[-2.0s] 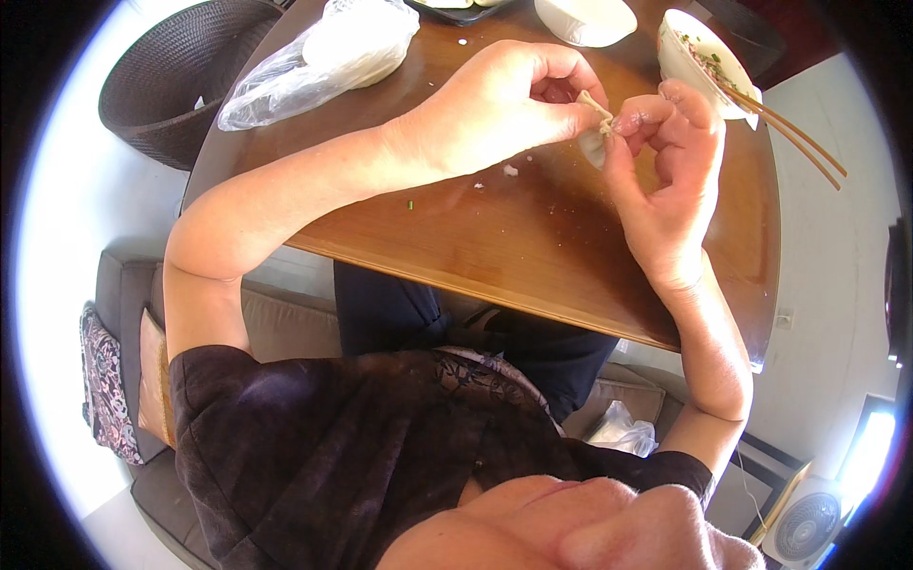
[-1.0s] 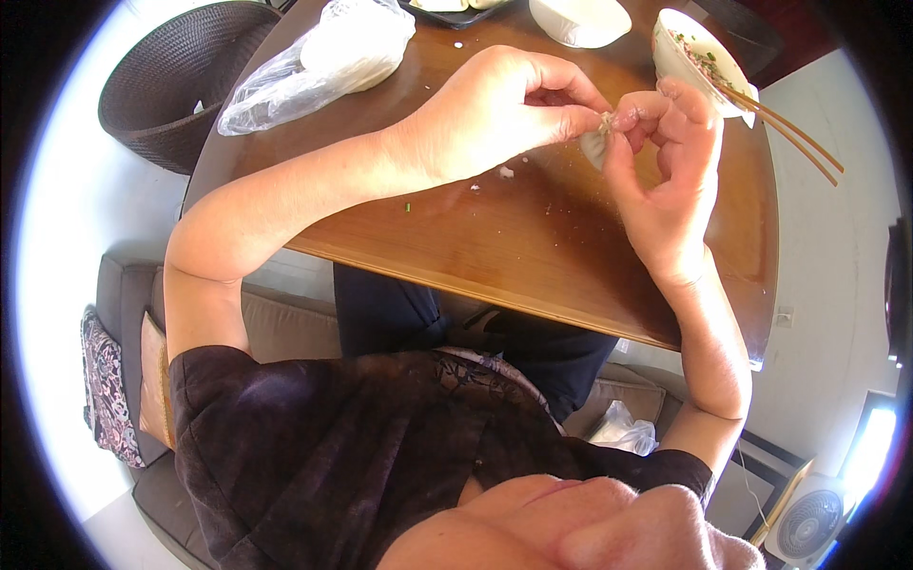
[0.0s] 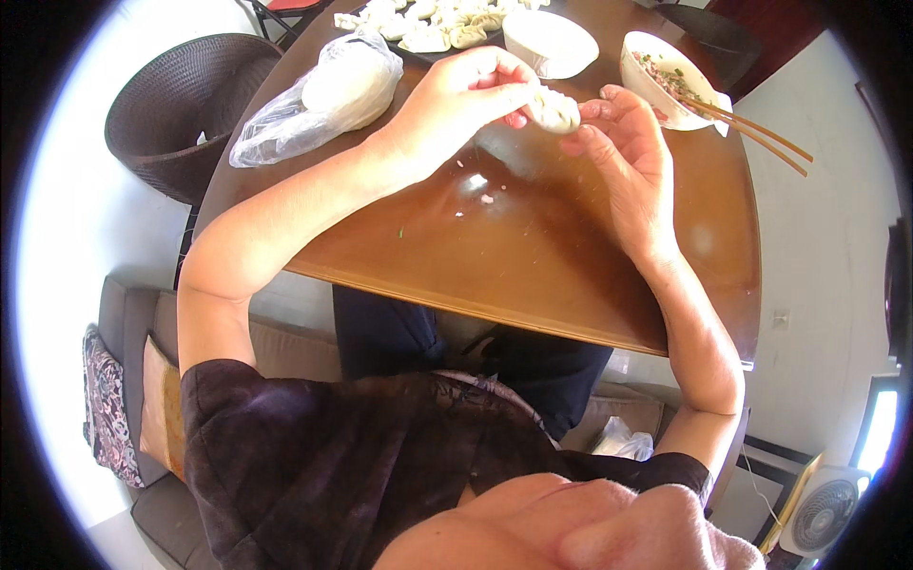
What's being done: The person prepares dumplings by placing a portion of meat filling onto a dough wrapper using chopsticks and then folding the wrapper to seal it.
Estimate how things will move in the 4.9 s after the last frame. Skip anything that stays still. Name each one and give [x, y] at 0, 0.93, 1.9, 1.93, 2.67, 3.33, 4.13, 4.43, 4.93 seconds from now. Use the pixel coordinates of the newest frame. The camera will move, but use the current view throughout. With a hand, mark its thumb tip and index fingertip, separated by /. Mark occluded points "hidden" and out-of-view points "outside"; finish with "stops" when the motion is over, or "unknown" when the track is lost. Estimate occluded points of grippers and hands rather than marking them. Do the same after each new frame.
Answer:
pleated dumpling: [553, 111] [552, 143] [519, 81] [510, 66] [424, 25] [370, 8] hidden hidden [420, 8]
left hand: [530, 93]/[536, 93] [539, 133]/[548, 121] [521, 84]/[524, 78] [510, 66]/[514, 59] outside [371, 5]/[364, 7] [452, 15]/[450, 15] [429, 20]/[428, 19] [416, 10]/[411, 13]
right hand: [588, 128]/[597, 92] [568, 143]/[566, 136] [581, 151]/[569, 136] [579, 151]/[568, 137] [562, 165]/[551, 156] [554, 167]/[544, 159] [568, 180]/[557, 173] [566, 189]/[549, 177] [578, 186]/[563, 175]

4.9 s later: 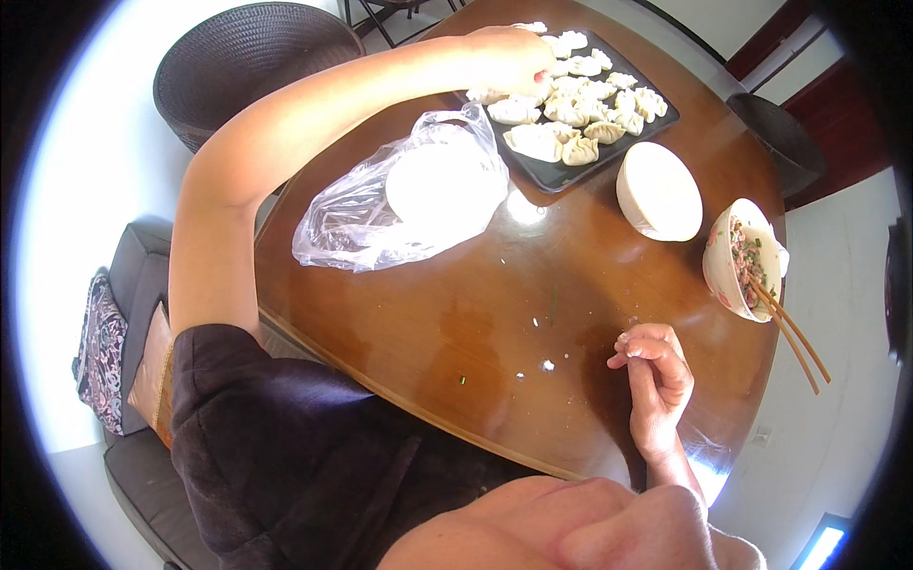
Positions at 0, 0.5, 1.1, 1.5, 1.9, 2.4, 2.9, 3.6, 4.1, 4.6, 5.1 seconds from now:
pleated dumpling: [541, 87] [539, 90] [586, 42] [578, 41] hidden hidden hidden hidden hidden hidden hidden
round dough wrapper: hidden hidden hidden hidden hidden hidden hidden [428, 142] [616, 315] [623, 302] [608, 381]
left hand: [533, 84]/[527, 84] [533, 85]/[527, 80] [592, 31]/[585, 27] [570, 1]/[565, 4] [480, 72]/[468, 66] [429, 145]/[435, 130] [415, 144]/[407, 135] [433, 139]/[443, 128] [659, 313]/[674, 286] [636, 273]/[645, 241] [647, 392]/[653, 380]
right hand: [631, 355]/[624, 352] [633, 360]/[623, 357] [625, 367]/[617, 365] [624, 366]/[614, 364] [620, 365]/[607, 368] [622, 350]/[613, 346] [606, 361]/[597, 358] [616, 312]/[606, 301] [666, 311]/[639, 266] [658, 302]/[644, 288] [646, 353]/[635, 339]

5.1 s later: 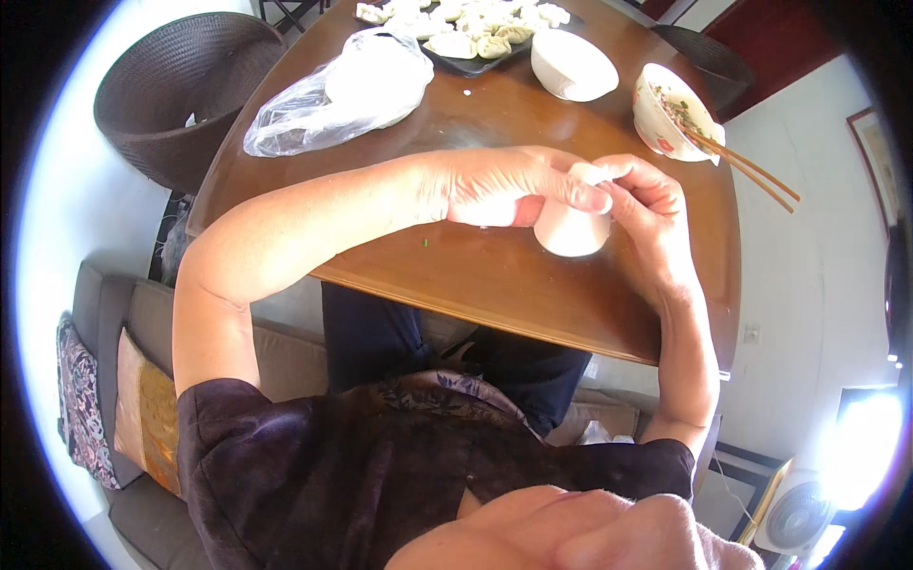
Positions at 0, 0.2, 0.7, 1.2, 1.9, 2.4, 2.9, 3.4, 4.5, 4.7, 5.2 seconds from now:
round dough wrapper: [573, 218] [572, 200] [572, 186] [573, 179] [565, 190] [561, 192] [563, 189] [571, 183] [575, 148] [572, 143] [568, 149]
pair of wooden chopsticks: [745, 167] [745, 167] [745, 167] [742, 154] [766, 143] [743, 143] [756, 151] [754, 147] [697, 153] [700, 150] [690, 153]
left hand: [614, 190]/[621, 208] [595, 179]/[602, 187] [575, 184]/[585, 194] [581, 161]/[591, 170] [565, 167]/[578, 172] [554, 170]/[571, 174] [559, 168]/[576, 173] [565, 145]/[585, 162] [547, 81]/[594, 125] [543, 77]/[593, 119] [541, 89]/[585, 131]
right hand: [602, 184]/[586, 176] [602, 170]/[588, 162] [641, 175]/[625, 174] [758, 146]/[750, 145] [757, 123]/[752, 113] [730, 127]/[725, 118] [745, 131]/[739, 122] [753, 132]/[749, 124] [723, 163]/[731, 98] [726, 153]/[736, 99] [733, 155]/[728, 123]

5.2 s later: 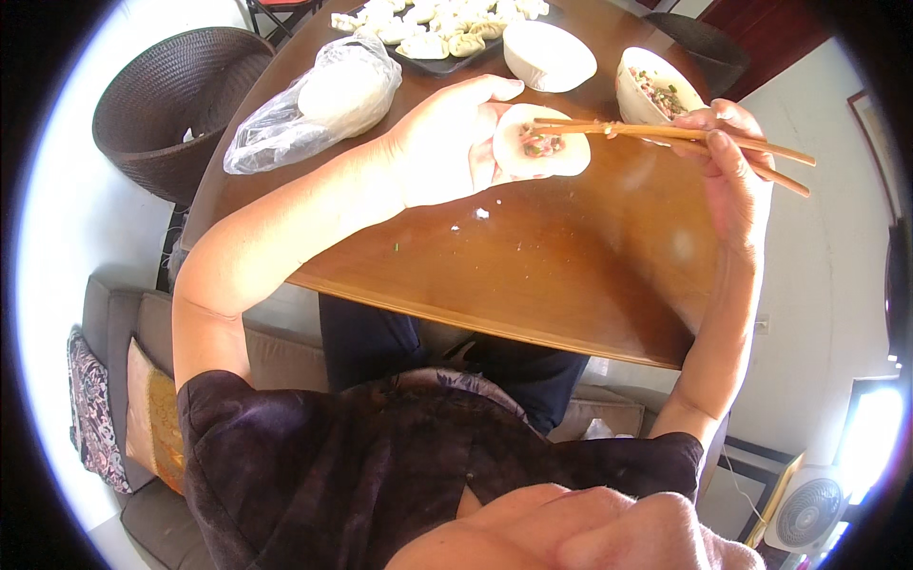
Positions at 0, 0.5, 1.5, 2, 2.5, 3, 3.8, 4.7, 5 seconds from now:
round dough wrapper: [541, 142] [539, 146] [545, 147] [525, 191] [598, 132] [607, 132] [603, 142] [556, 208] [558, 180]
pair of wooden chopsticks: [671, 137] [670, 147] [743, 146] stops
left hand: [508, 83]/[559, 123] [516, 89]/[563, 134] [509, 96]/[543, 110] [530, 168]/[556, 118] [566, 76]/[566, 71] [551, 47]/[558, 42] [578, 144]/[586, 107] [583, 67]/[555, 48] [566, 49]/[559, 44]
right hand: [719, 136]/[711, 102] [715, 140]/[696, 119] [658, 99]/[582, 131] [598, 131]/[506, 145] [672, 114]/[587, 92] [681, 119]/[608, 86] [683, 121]/[598, 95] [610, 134]/[520, 169] [623, 121]/[530, 142]

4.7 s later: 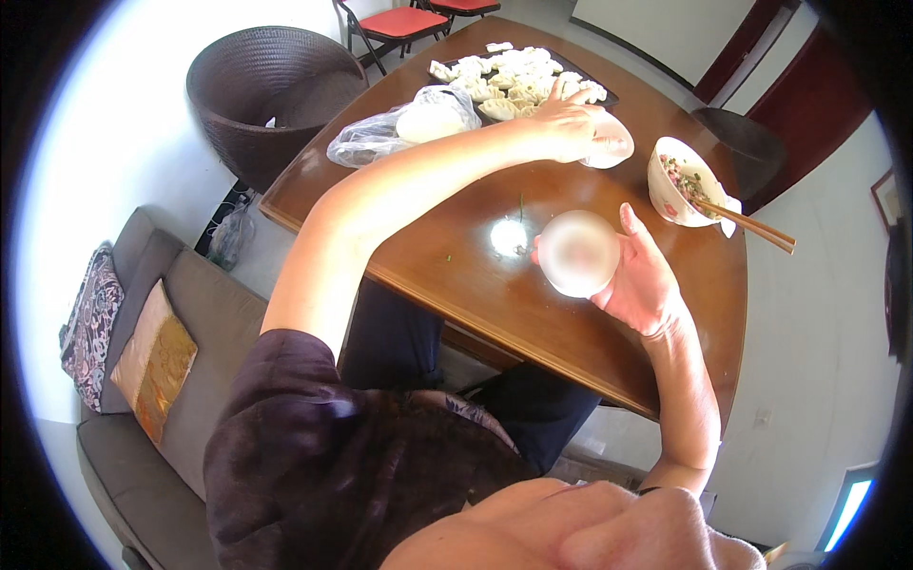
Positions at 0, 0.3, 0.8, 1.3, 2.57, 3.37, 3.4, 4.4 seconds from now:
round dough wrapper: [578, 254] [584, 234] [595, 225] [599, 243] [619, 230] [629, 222] [627, 221] [616, 222]
left hand: [620, 149]/[603, 130] [608, 131]/[604, 127] [604, 207]/[604, 195] [584, 237]/[617, 217] [605, 293]/[617, 248] [602, 254]/[615, 232] [602, 251]/[616, 229] [599, 198]/[617, 179]
right hand: [628, 200]/[556, 219] [641, 192]/[566, 200] [664, 197]/[587, 190] [661, 199]/[585, 193] [670, 198]/[600, 180] [697, 196]/[633, 176] [695, 195]/[630, 175] [639, 239]/[601, 192]

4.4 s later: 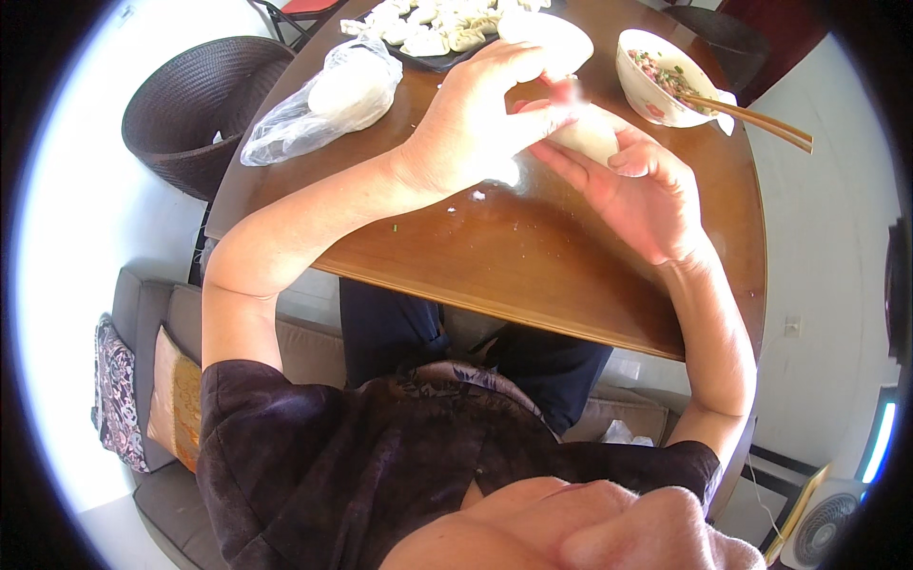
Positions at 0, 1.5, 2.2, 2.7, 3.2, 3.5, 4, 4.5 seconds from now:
round dough wrapper: [586, 137] [574, 134] [613, 109] [605, 108] [600, 117] [597, 115] [591, 127] [568, 129]
left hand: [559, 111]/[575, 83] [567, 119]/[566, 105] [577, 106]/[573, 93] [568, 101]/[572, 73] [573, 106]/[569, 97] [569, 102]/[569, 97] [576, 119]/[573, 106] [584, 143]/[589, 111]
right hand: [621, 153]/[555, 103] [580, 139]/[581, 112] [630, 115]/[622, 99] [630, 110]/[621, 99] [621, 114]/[613, 105] [620, 115]/[610, 106] [604, 121]/[597, 111] [590, 130]/[585, 114]

